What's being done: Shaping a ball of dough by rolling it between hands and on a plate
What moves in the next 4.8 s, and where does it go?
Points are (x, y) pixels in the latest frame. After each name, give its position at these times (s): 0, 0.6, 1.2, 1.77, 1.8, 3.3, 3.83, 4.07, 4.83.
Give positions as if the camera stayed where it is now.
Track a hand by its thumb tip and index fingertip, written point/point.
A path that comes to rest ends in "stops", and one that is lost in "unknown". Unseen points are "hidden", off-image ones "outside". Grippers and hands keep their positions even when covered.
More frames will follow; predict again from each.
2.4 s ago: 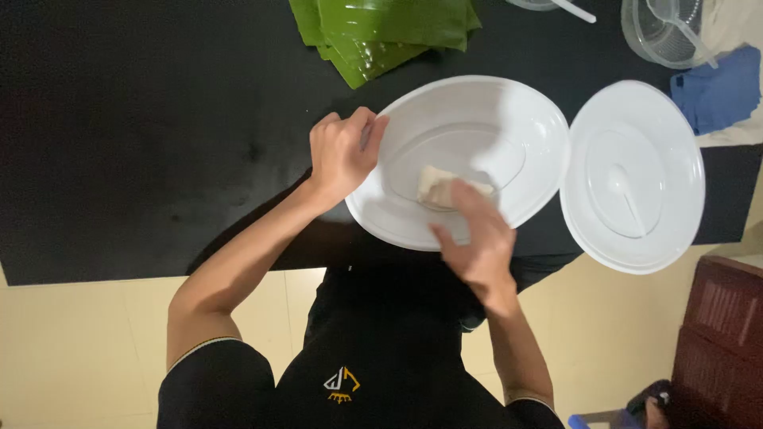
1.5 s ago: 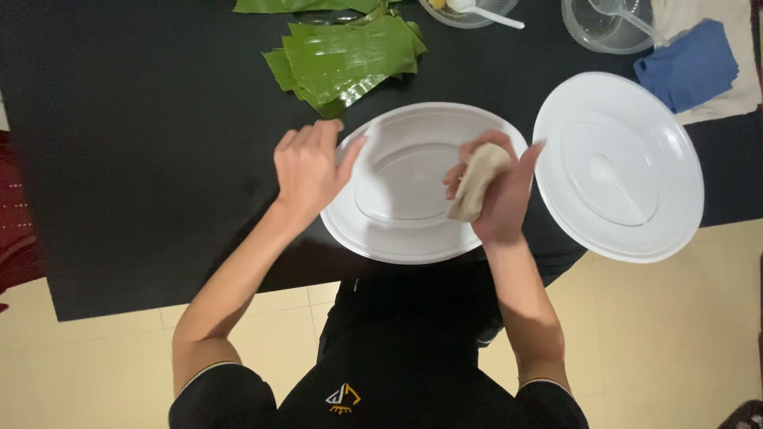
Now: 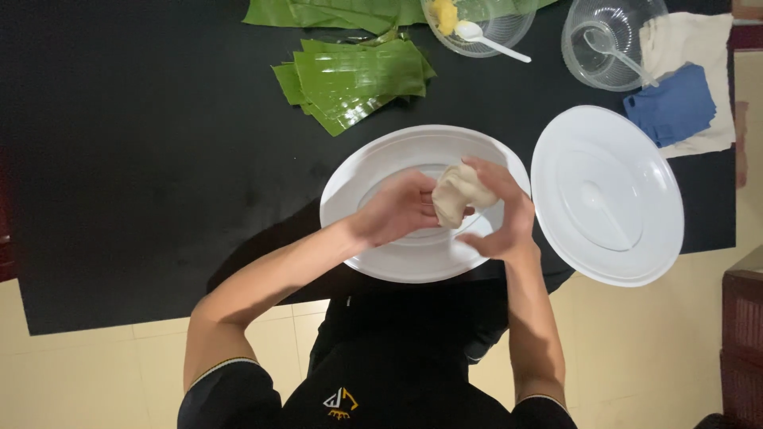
white dough lump: (459, 194) (487, 187) (452, 216) (447, 200) (448, 199) (436, 214) (432, 182) (417, 172) (429, 227)
left hand: (440, 178)/(457, 194) (399, 159)/(471, 187) (398, 167)/(452, 110) (412, 148)/(458, 129) (412, 147)/(459, 128) (455, 247)/(478, 164) (444, 139)/(467, 86) (407, 99)/(451, 72) (421, 140)/(467, 120)
right hand: (445, 238)/(479, 170) (495, 186)/(510, 167) (532, 175)/(456, 192) (530, 165)/(484, 138) (526, 165)/(483, 133) (449, 211)/(466, 112) (460, 205)/(481, 106) (470, 207)/(493, 107) (451, 293)/(432, 179)

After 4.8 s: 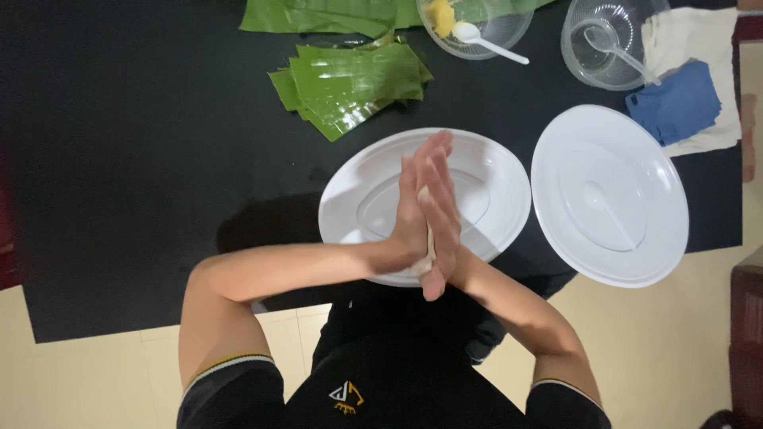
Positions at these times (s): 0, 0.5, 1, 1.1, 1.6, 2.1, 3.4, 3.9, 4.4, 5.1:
white dough lump: (427, 238) (426, 203) (411, 198) (409, 193) (420, 186) (417, 194) (411, 172) (415, 179) (462, 164) (473, 190)
left hand: (418, 149)/(466, 127) (414, 118)/(484, 121) (400, 110)/(469, 127) (389, 102)/(481, 107) (393, 90)/(510, 88) (395, 103)/(522, 102) (385, 77)/(490, 87) (372, 97)/(432, 114) (415, 102)/(495, 107) (467, 135)/(519, 154)
right hand: (449, 307)/(429, 192) (507, 199)/(475, 113) (566, 174)/(495, 97) (572, 180)/(509, 112) (447, 225)/(448, 210) (438, 225)/(441, 225) (678, 319)/(664, 294) (442, 203)/(474, 148) (505, 164)/(506, 141) (484, 216)/(494, 113)

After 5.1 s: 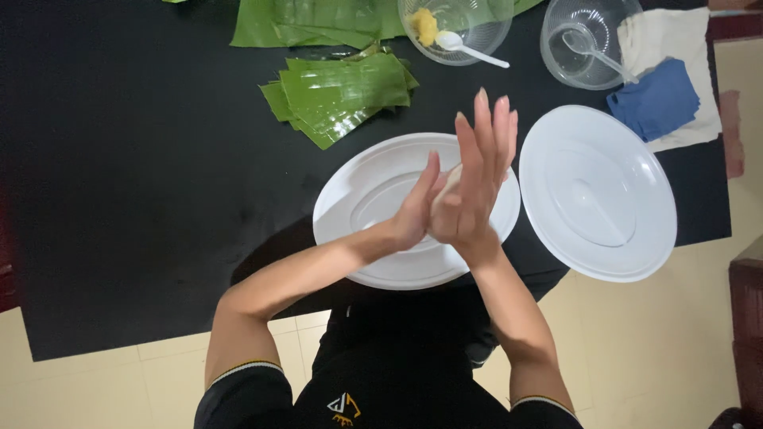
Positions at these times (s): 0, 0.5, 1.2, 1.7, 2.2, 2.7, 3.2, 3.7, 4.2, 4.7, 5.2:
white dough lump: (448, 188) (477, 197) (434, 156) (435, 158) (467, 134) outside outside outside outside outside outside
clear plastic spoon: (598, 55) (598, 55) (598, 55) (595, 52) (615, 45) (699, 0) (603, 45) (620, 33) outside (686, 1) (665, 14)
left hand: (440, 137)/(493, 154) (441, 145)/(499, 144) (393, 107)/(457, 101) (408, 109)/(463, 111) (441, 76)/(503, 89) outside outside outside outside outside outside
right hand: (455, 210)/(458, 114) (518, 175)/(528, 81) (644, 39)/(664, 35) (638, 65)/(625, 94) (658, 62)/(645, 90) (752, 20)/(725, 61) (648, 54)/(632, 80) (669, 45)/(659, 81) (752, 15)/(727, 67) (754, 16)/(734, 57) (732, 46)/(724, 70)

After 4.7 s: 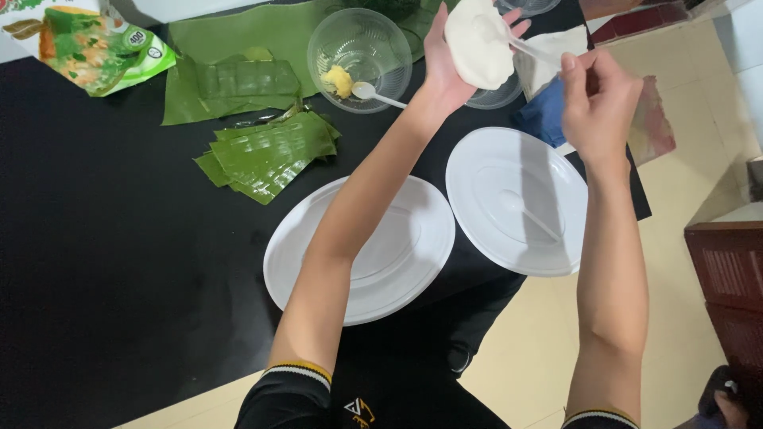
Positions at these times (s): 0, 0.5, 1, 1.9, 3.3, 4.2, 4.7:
white dough lump: (479, 43) (467, 45) (466, 53) (434, 54) (454, 41) (468, 42) (442, 74)
clear plastic spoon: (525, 46) (505, 63) (514, 64) (529, 56) (530, 46) (516, 59) (536, 32)
left hand: (443, 3)/outside (437, 6)/outside (432, 13)/(480, 9) (399, 22)/(443, 16) (418, 7)/(462, 0) (433, 6)/outside (407, 35)/(456, 28)
right hand: (570, 55)/(570, 85) (552, 85)/(558, 100) (550, 92)/(560, 107) (571, 68)/(562, 94) (578, 54)/(574, 92) (556, 80)/(566, 100) (581, 54)/(571, 86)

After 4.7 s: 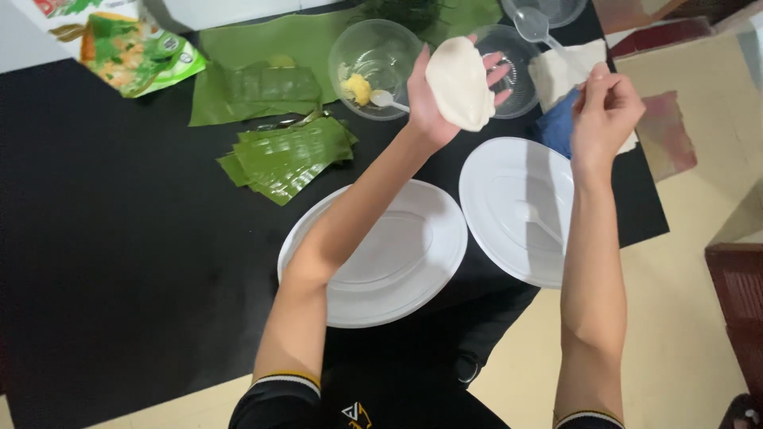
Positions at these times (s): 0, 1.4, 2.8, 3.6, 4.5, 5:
white dough lump: (460, 83) (348, 233) (353, 227) (360, 237) (356, 209) (376, 188)
clear plastic spoon: (554, 44) (496, 85) stops
left hand: (427, 45)/(475, 39) (327, 199)/(369, 189) (333, 193)/(368, 174) (360, 181)/(393, 177) (318, 166)/(369, 183) (320, 158)/(380, 155)
right hand: (599, 67)/(589, 98) (329, 190)/(351, 139) (365, 188)/(398, 127) (340, 185)/(369, 122) (494, 176)/(448, 139) (463, 196)/(416, 145)

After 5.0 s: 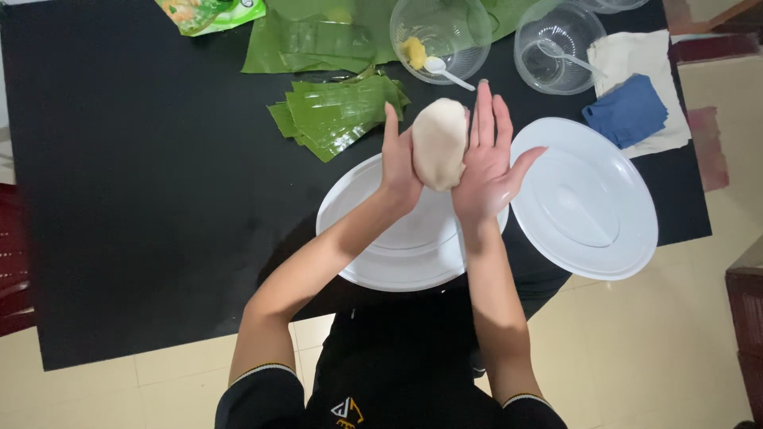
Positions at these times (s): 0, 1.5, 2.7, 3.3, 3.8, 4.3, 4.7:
white dough lump: (440, 144) (439, 165) (423, 163) (427, 159) (459, 158) (472, 159) (469, 152)
left hand: (390, 105)/(448, 111) (435, 132)/(466, 120) (436, 117)/(461, 127) (424, 105)/(471, 107) (406, 111)/(437, 58) (381, 81)/(407, 71) (402, 92)/(427, 90)
right hand: (543, 151)/(498, 96) (484, 110)/(505, 72) (421, 156)/(454, 80) (548, 125)/(554, 86) (504, 148)/(450, 123) (518, 145)/(458, 123) (484, 138)/(449, 166)

